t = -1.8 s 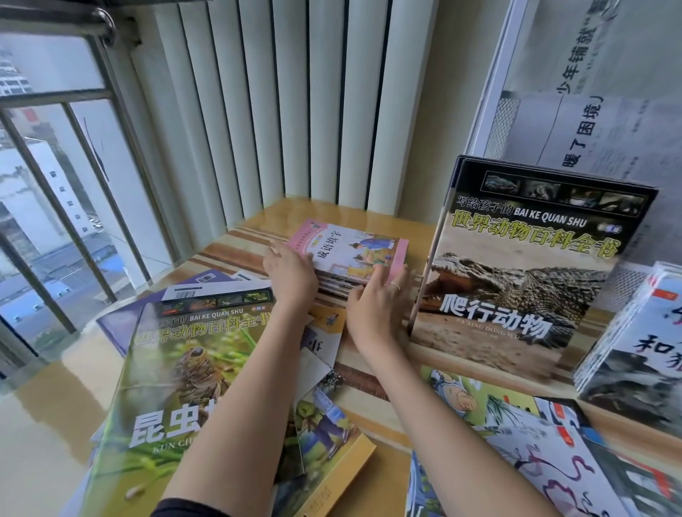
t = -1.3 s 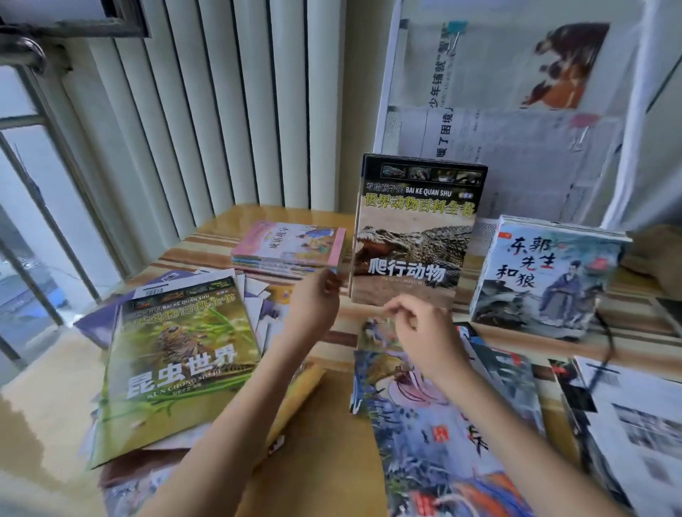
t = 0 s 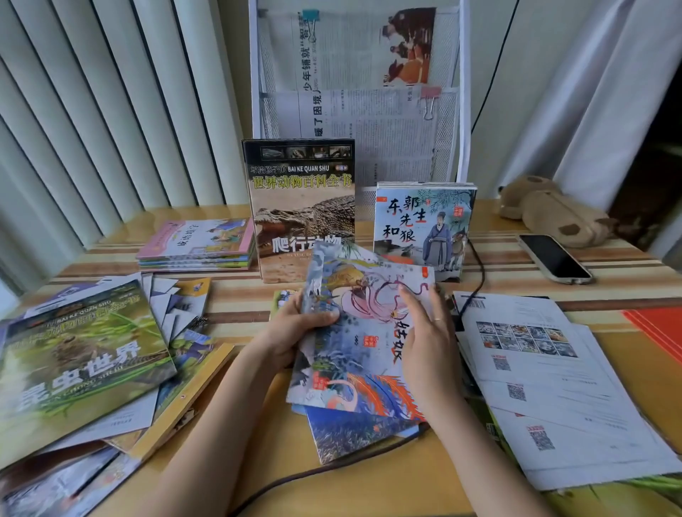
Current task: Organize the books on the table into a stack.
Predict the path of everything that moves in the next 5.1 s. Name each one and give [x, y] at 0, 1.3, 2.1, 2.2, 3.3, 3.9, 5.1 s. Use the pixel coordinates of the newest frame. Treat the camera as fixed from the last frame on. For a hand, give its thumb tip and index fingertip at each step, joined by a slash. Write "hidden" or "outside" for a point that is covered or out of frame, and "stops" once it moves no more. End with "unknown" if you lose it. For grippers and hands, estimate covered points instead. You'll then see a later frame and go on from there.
bunch of storybooks with pink maiden cover: [364, 330] [344, 287] [343, 247] [343, 244] [344, 262] [367, 261] [350, 266]
left hand: [343, 323]/[338, 306] [314, 291]/[315, 285] [311, 283]/[309, 278] [308, 276]/[312, 274] [313, 304]/[286, 293] [295, 270]/[305, 263] [335, 295]/[312, 268]
right hand: [420, 330]/[404, 284] [396, 314]/[424, 283] [379, 265]/[378, 263] [378, 264]/[376, 259] [380, 282]/[380, 255] [393, 263]/[393, 243] [359, 278]/[366, 261]

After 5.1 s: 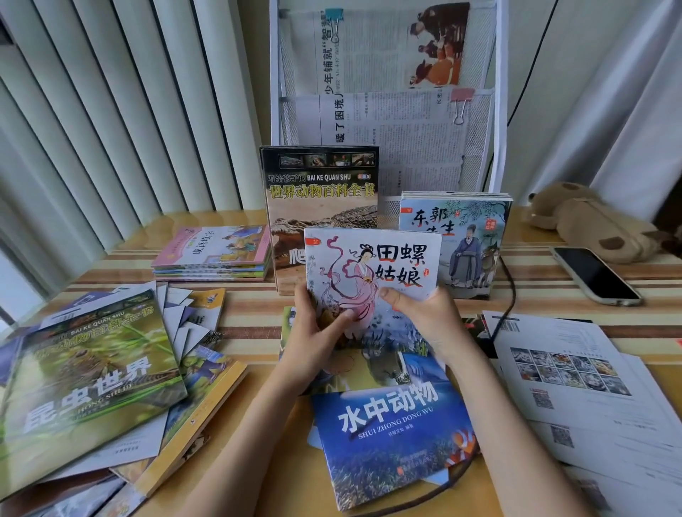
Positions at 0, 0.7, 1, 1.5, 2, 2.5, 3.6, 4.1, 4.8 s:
bunch of storybooks with pink maiden cover: [372, 284] [447, 245] [449, 245] [450, 249] [450, 249] hidden hidden hidden hidden
yellow-green three monks storybook: [357, 366] [357, 366] [357, 366] [357, 366] [339, 362] [457, 237] [503, 269] stops
bunch of white-backed storybooks with gray moon goddess cover: [581, 397] [581, 397] [581, 397] [581, 397] [581, 397] [581, 397] [581, 397] [589, 441] [598, 452]
left hand: [355, 315]/[330, 285] [405, 277]/[382, 234] [410, 280]/[384, 236] [351, 285]/[362, 275] [344, 315]/[316, 302] [380, 243]/[379, 242] [478, 329]/[467, 311] [471, 359]/[494, 343] [530, 372]/[499, 318]
right hand: [381, 297]/[390, 279] [443, 264]/[488, 254] [448, 267]/[506, 244] [457, 268]/[462, 242] [387, 375]/[395, 325] [477, 243]/[495, 252] [530, 283]/[523, 274] [542, 379]/[531, 344] [541, 372]/[529, 337]

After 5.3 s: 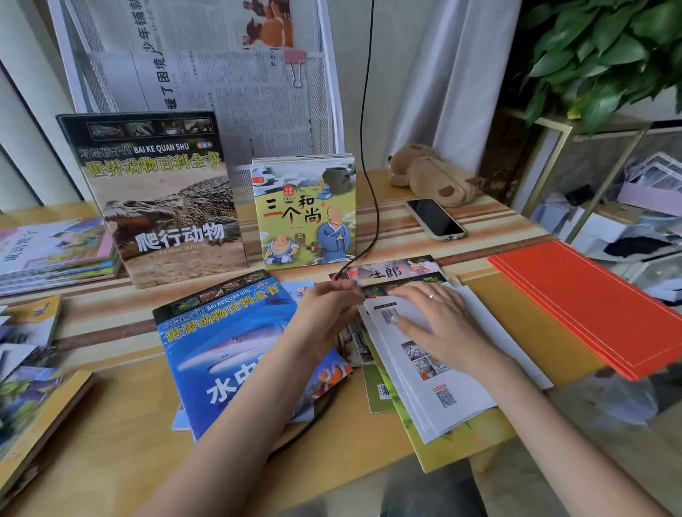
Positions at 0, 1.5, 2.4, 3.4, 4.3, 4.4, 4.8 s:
bunch of white-backed storybooks with gray moon goddess cover: [437, 357] [376, 249] [369, 251] [305, 206] stops
left hand: [360, 298]/[359, 286] [312, 253]/[320, 261] [345, 290]/[325, 254] [288, 248]/[262, 233] [282, 246]/[262, 249] [282, 246]/[261, 247] [269, 247]/[252, 250]
right hand: [396, 315]/[387, 291] [405, 258]/[407, 236] [402, 255]/[407, 235] [341, 224]/[358, 232] [340, 222]/[360, 228] [340, 221]/[360, 223] [340, 221]/[349, 224]

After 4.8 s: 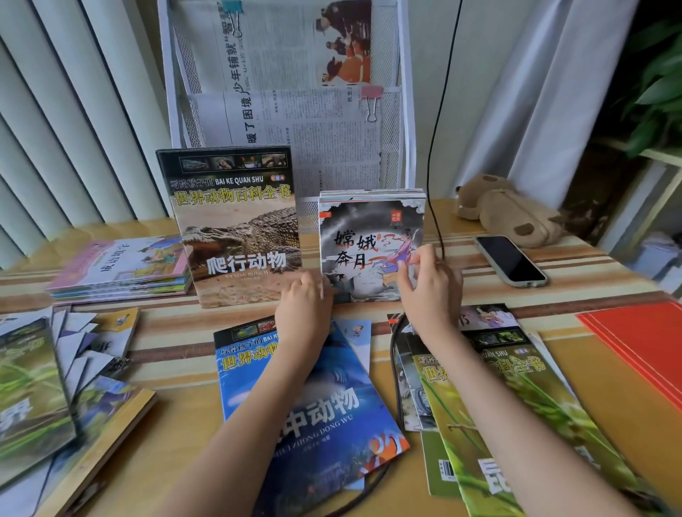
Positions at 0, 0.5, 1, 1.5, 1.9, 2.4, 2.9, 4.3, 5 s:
blue shark encyclopedia book: [307, 405] [307, 409] [382, 390] [483, 369] [488, 374] [518, 419] [533, 446] [530, 335] [521, 394]
green insect encyclopedia book: [511, 421] [511, 421] [511, 421] [511, 421] [511, 421] [511, 421] outside [525, 232] [491, 297]
black power cable: [395, 336] [395, 336] [395, 336] outside outside [366, 350] [409, 307] stops
left hand: [328, 281]/[310, 281] [261, 338]/[238, 316] [294, 301]/[299, 288] outside/[497, 400] outside/[561, 471] [404, 384]/[401, 373] [450, 390]/[455, 357] [447, 349]/[434, 331] [425, 349]/[431, 333]
right hand: [404, 261]/[414, 264] [329, 354]/[348, 330] [400, 315]/[406, 285] [510, 328]/[508, 309] [514, 333]/[511, 310] [531, 355]/[537, 319] [547, 381]/[546, 341] [574, 316]/[569, 300] [564, 373]/[555, 369]

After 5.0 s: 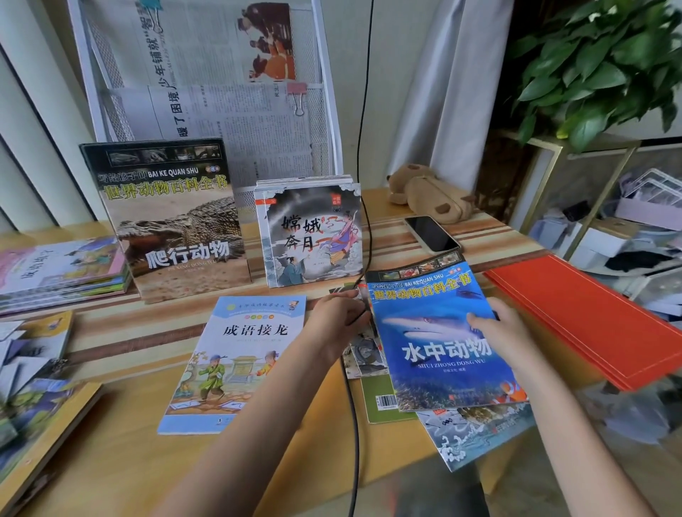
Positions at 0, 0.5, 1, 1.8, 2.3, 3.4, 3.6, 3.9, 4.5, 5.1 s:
blue shark encyclopedia book: [439, 336] [418, 300] [177, 280] [183, 219] [172, 224] stops
green insect encyclopedia book: [418, 267] [388, 200] hidden hidden hidden hidden hidden hidden hidden hidden
bunch of storybooks with flood-taming men cover: [458, 421] [458, 421] [458, 421] [458, 421] [458, 421] [432, 354] [438, 342] [424, 319] [415, 305] [442, 293]
black power cable: [344, 368] [344, 368] [344, 368] [344, 368] [344, 368] [344, 368] [344, 368] [344, 368] [344, 368] [307, 250]
left hand: [361, 311]/[366, 297] [378, 293]/[373, 290] [147, 292]/[133, 284] [179, 279]/[114, 254] [205, 267]/[200, 247] [357, 307]/[358, 318] [371, 302]/[358, 292] [364, 292]/[362, 294] [396, 312]/[394, 285] [319, 261]/[318, 263]
right hand: [470, 315]/[464, 313] [453, 281]/[452, 273] [249, 290]/[244, 277] [228, 269]/[233, 245] [297, 278]/[298, 261] [450, 349]/[474, 308] [449, 344]/[475, 306] [440, 325]/[475, 292] [430, 298]/[469, 275] [459, 279]/[469, 276]

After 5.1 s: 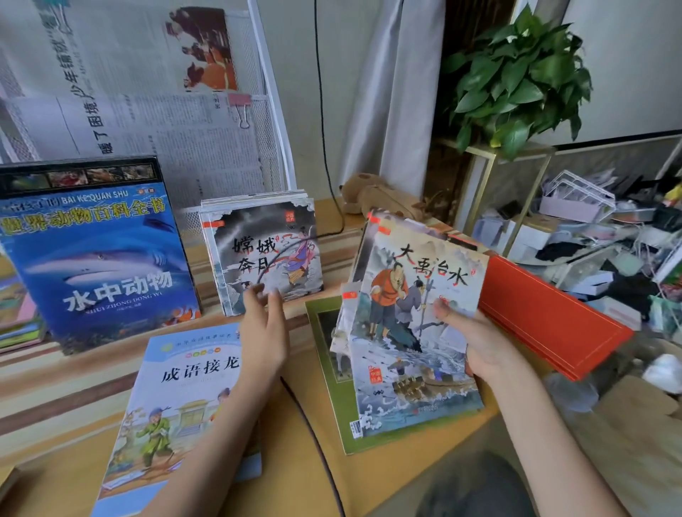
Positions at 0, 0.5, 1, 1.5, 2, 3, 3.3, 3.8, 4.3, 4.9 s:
bunch of storybooks with flood-taming men cover: [416, 318] [402, 276] [381, 297] [366, 286] [259, 236] [264, 261] stops
encyclopedia book with green zebra back and camel cover: [357, 394] [357, 394] [357, 394] [357, 394] [357, 394] [357, 394] [404, 384] [384, 380] [325, 361] [114, 279]
black power cable: [265, 275] [330, 409] [330, 409] [330, 409] [330, 409] [410, 284] [414, 295] [421, 291] stops
left hand: [279, 285]/[277, 285] [349, 313]/[332, 281] [358, 323]/[335, 285] [335, 312]/[328, 296] [242, 267]/[218, 248] [340, 322]/[321, 300] [345, 319]/[345, 312] [349, 322]/[351, 329] [316, 315]/[299, 303] [93, 270]/[103, 264]
right hand: [425, 293]/[431, 287] [424, 285]/[418, 263] [395, 295]/[405, 276] [378, 295]/[390, 280] [291, 239]/[314, 211] [403, 301]/[407, 293] [383, 316]/[392, 297] [441, 327]/[418, 291] [314, 293]/[306, 268] [213, 292]/[234, 269]

